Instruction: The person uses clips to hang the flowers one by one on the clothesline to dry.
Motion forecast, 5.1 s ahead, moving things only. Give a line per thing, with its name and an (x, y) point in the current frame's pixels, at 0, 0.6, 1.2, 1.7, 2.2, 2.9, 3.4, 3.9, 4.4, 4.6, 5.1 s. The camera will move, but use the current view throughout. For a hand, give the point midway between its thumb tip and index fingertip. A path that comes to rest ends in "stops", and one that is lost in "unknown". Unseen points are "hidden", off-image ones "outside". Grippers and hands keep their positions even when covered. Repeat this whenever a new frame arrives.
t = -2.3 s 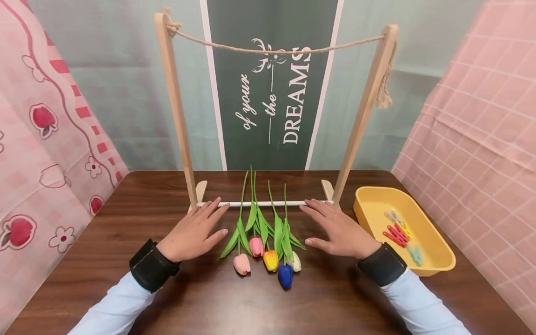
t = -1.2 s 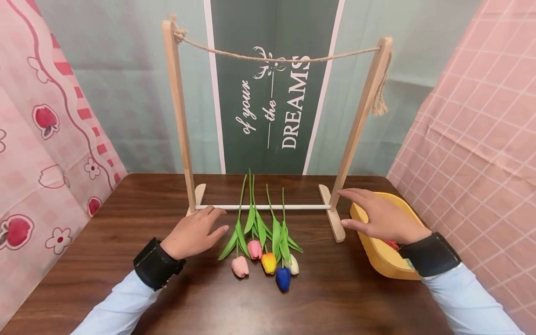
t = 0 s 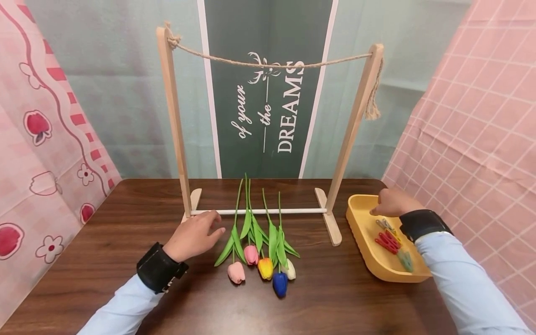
gray clip: (384, 224) hidden hidden hidden hidden hidden hidden hidden (337, 186) (332, 185) (321, 187)
left hand: (225, 229) (226, 231) (225, 231) (226, 232) (224, 230) (224, 230) (224, 229) (229, 223) (235, 221) (237, 221) (240, 225)
right hand: (384, 214) (392, 223) (391, 225) (391, 223) (389, 219) (385, 209) (383, 197) (369, 187) (345, 186) (336, 187) (324, 190)

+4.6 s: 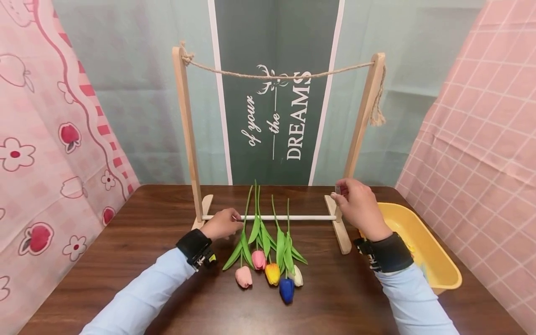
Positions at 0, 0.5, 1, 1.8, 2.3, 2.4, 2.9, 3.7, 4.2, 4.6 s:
pale pink tulip: (243, 238) (243, 238) (243, 238) (239, 229) (234, 217) (233, 215) (229, 199) (222, 172) (218, 160) (216, 157)
gray clip: (338, 190) (327, 192) (324, 194) (321, 195) (316, 197) (315, 197) (311, 189) (292, 130) (268, 86) (248, 60)
left hand: (245, 225) (249, 229) (248, 231) (243, 218) (238, 205) (237, 203) (234, 189) (228, 166) (224, 153) (222, 150)
right hand: (342, 192) (331, 195) (328, 197) (325, 198) (320, 199) (320, 199) (315, 190) (296, 126) (274, 74) (254, 43)

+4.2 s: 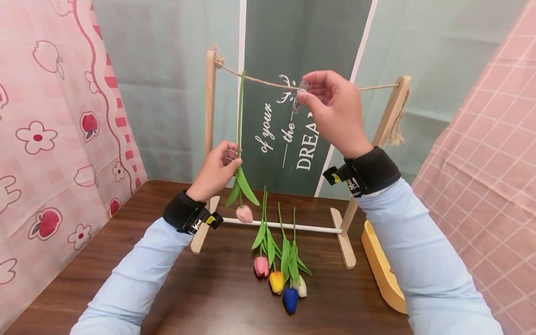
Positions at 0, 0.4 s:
gray clip: (300, 96) (282, 69)
right hand: (306, 85) (290, 54)

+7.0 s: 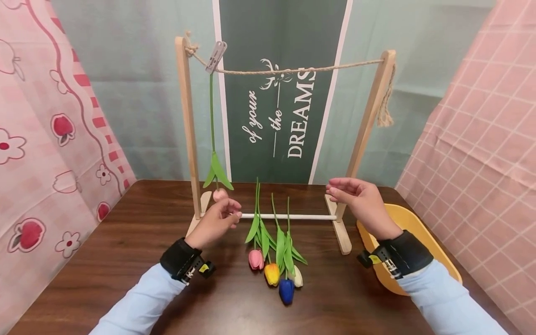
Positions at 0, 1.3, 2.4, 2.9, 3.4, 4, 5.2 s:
left hand: (244, 213) (248, 227) (246, 228) (246, 228) (245, 228) (245, 228) (250, 221)
right hand: (335, 187) (384, 206) (405, 233) (406, 237) (406, 240) (404, 237) (403, 223)

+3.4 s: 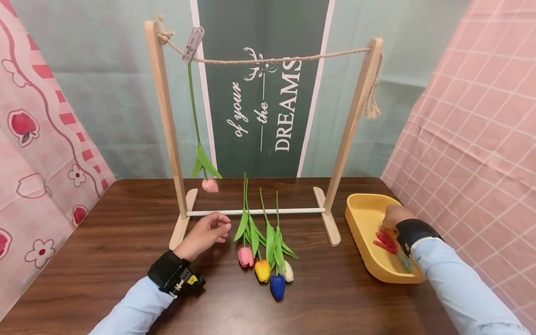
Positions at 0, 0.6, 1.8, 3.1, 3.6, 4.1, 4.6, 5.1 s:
deep pink tulip: (245, 221) (245, 221) (245, 221) (245, 221) (245, 221) (245, 223) (242, 220) (238, 211)
yellow clip: hidden hidden hidden (335, 199) (316, 202) (306, 202) stops
left hand: (233, 226) (232, 226) (238, 219) (249, 223) (249, 223) (249, 225) (246, 222) (240, 214)
right hand: (394, 230) (392, 228) (391, 214) (339, 203) (318, 203) (309, 202) stops

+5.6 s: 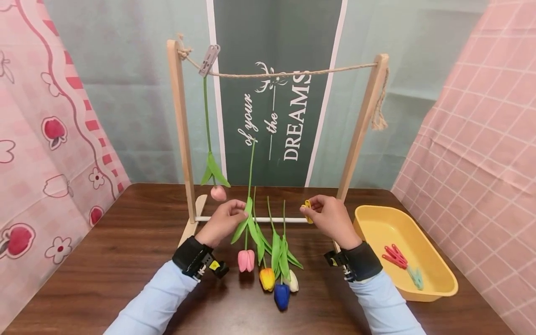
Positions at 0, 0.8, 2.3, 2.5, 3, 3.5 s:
deep pink tulip: (249, 210) (246, 182) (232, 161) (230, 161) (230, 161) hidden
yellow clip: (309, 211) (306, 196) (273, 125) (269, 105) (251, 67) hidden
left hand: (251, 212) (249, 193) (236, 173) stops
right hand: (311, 210) (309, 195) (278, 120) (273, 97) (255, 54) unknown

